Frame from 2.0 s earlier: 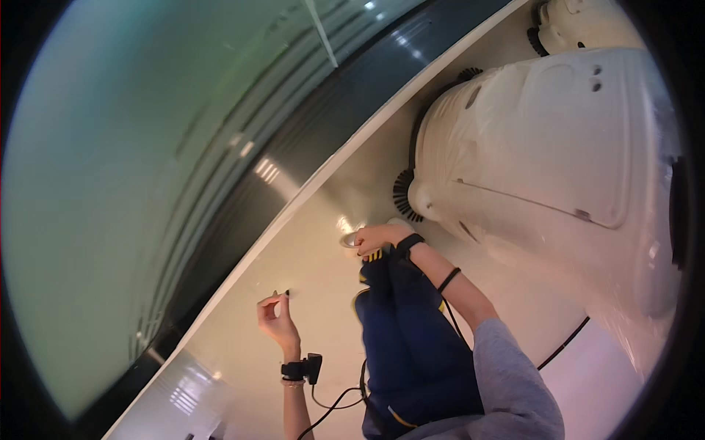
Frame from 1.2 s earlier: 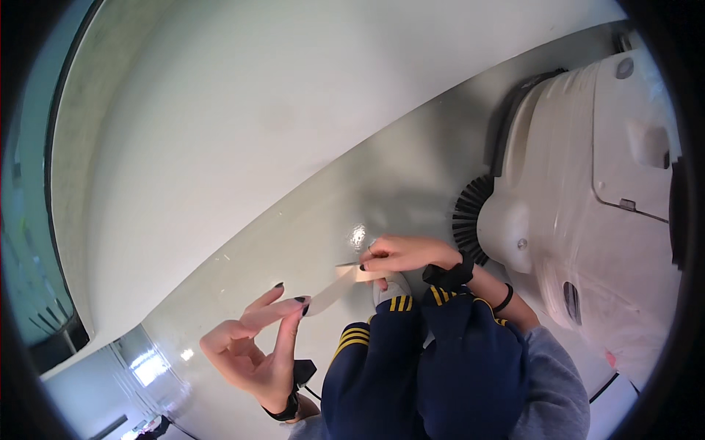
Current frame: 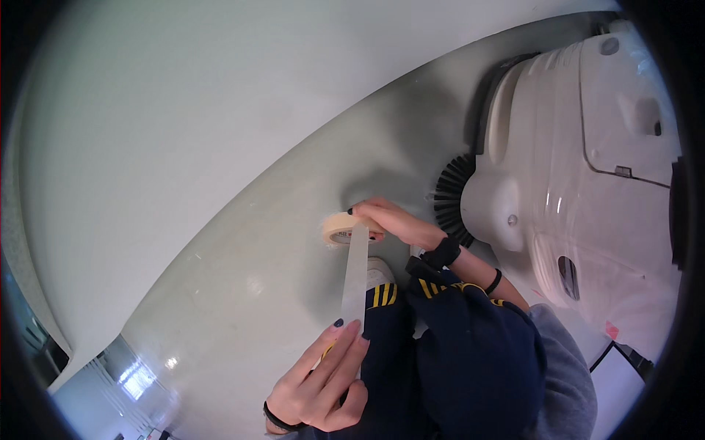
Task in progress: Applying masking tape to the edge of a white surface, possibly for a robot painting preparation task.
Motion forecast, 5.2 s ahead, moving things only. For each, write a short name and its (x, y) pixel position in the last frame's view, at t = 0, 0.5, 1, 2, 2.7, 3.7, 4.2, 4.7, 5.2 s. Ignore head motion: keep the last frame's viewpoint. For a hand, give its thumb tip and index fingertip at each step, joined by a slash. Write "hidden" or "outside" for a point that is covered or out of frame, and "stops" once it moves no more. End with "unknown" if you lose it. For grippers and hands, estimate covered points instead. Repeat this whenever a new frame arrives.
roll of beige masking tape: (346, 229) (369, 199) (371, 211) stops
strip of masking tape: (355, 277) (321, 292) (353, 277) (334, 213) (329, 224) (329, 210) (339, 172) (380, 117) (419, 80)
left hand: (359, 365)/(354, 382) (267, 347)/(212, 377) (294, 309)/(248, 364) (290, 265)/(245, 313) (273, 264)/(234, 300) (229, 275)/(231, 279) (272, 224)/(269, 220) (324, 153)/(323, 148) (382, 99)/(381, 97)
right hand: (356, 205)/(359, 225) (367, 223)/(369, 213) (367, 253)/(332, 197) (399, 178)/(362, 173) (373, 196)/(369, 179) (420, 131)/(421, 115) (411, 123)/(406, 118) (439, 87)/(438, 84) (461, 53)/(461, 51)

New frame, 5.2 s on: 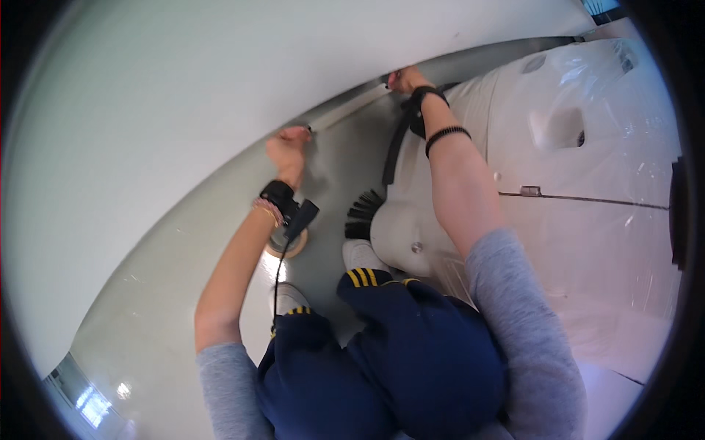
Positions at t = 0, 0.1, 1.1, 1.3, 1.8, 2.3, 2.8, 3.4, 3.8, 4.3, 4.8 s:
strip of masking tape: (348, 108) (348, 102) (356, 90) (349, 89) (326, 93) (328, 95) (324, 93) (316, 96) stops
left hand: (307, 126)/(307, 124) (294, 117)/(294, 115) (303, 100)/(300, 101) (312, 98)/(307, 98) (301, 97)/(293, 100) (308, 96)/(299, 99) (311, 96)/(302, 98) (302, 97)/(292, 101) (313, 92)/(303, 96) (306, 94)/(299, 99) (308, 95)/(299, 102)
right hand: (396, 82)/(396, 79) (389, 77)/(387, 76) (399, 80)/(401, 78) (396, 71)/(399, 69) (391, 67)/(396, 64) (395, 64)/(398, 62) (393, 65)/(393, 64) (387, 64)/(387, 64) stops

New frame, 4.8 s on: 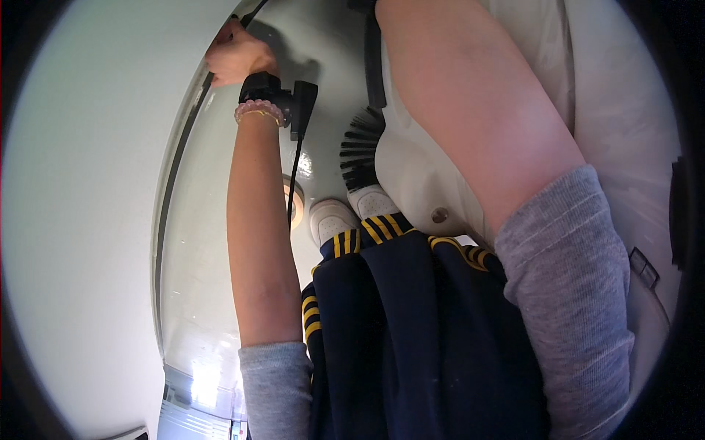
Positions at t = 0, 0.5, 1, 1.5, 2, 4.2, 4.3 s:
strip of masking tape: (249, 7) outside outside outside outside outside outside
left hand: (236, 18)/(231, 30) (245, 20)/(255, 34) (238, 21)/(240, 30) (245, 15)/(245, 22) (237, 21)/(239, 28) (255, 18)/(257, 26) (256, 19)/(260, 29)
right hand: outside outside outside outside outside (273, 23)/outside (274, 21)/outside

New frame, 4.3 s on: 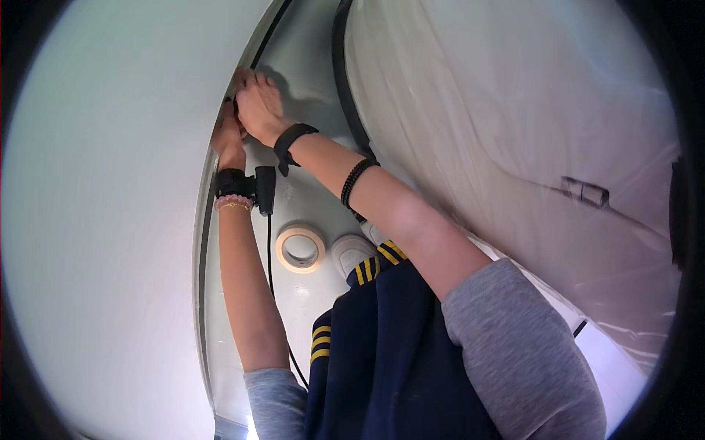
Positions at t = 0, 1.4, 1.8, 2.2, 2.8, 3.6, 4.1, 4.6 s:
strip of masking tape: (259, 38) (214, 79) stops
left hand: (227, 99)/(236, 106) (333, 240)/(344, 245) (335, 238)/(346, 242) (333, 241)/(345, 244) (334, 241)/(345, 245) (330, 241)/(341, 245) (333, 242)/(344, 247) (329, 246)/(341, 250)
right hand: (241, 98)/(238, 76) outside (235, 14)/outside outside (222, 38)/(244, 12) (207, 78)/(228, 54) (236, 14)/outside (225, 5)/outside

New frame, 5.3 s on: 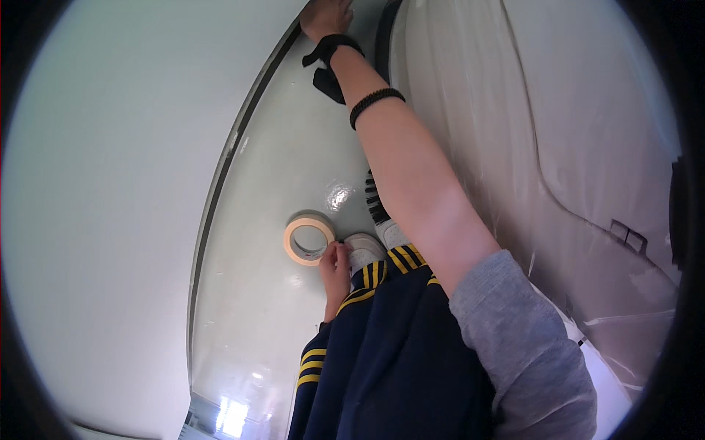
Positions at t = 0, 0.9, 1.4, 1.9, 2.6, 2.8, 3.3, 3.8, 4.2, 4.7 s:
roll of beige masking tape: (308, 239) (311, 231) (293, 215) hidden hidden hidden hidden hidden hidden hidden
left hand: (340, 241)/(349, 248) (343, 226)/(318, 221) (310, 223)/(293, 222) unknown
right hand: (297, 5)/outside (280, 158)/(277, 129) (41, 153)/(55, 71) unknown

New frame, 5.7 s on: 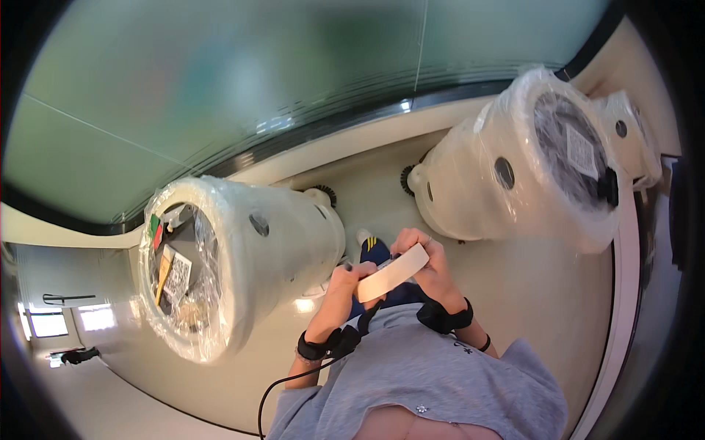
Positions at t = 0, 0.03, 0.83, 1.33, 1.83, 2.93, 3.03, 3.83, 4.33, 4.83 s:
roll of beige masking tape: (392, 273) (388, 264) (333, 143) (329, 124) (332, 160) (337, 182) (338, 182) (342, 186) (343, 189) (348, 191)
left hand: (360, 264)/(381, 286) (351, 253)/(377, 271) (303, 153)/(302, 156) (312, 137)/(311, 137) (321, 168)/(324, 171) (328, 196)/(326, 192) (330, 195)/(327, 191) (336, 198)/(334, 196) (339, 197)/(337, 199) (343, 196)/(340, 197)
right hand: (397, 257)/(408, 258) (394, 248)/(404, 248) (338, 143)/(344, 130) (331, 120)/(331, 112) (335, 155)/(331, 150) (345, 187)/(344, 181) (346, 187)/(344, 181) (349, 191)/(346, 185) (349, 191)/(347, 186) (351, 194)/(351, 190)

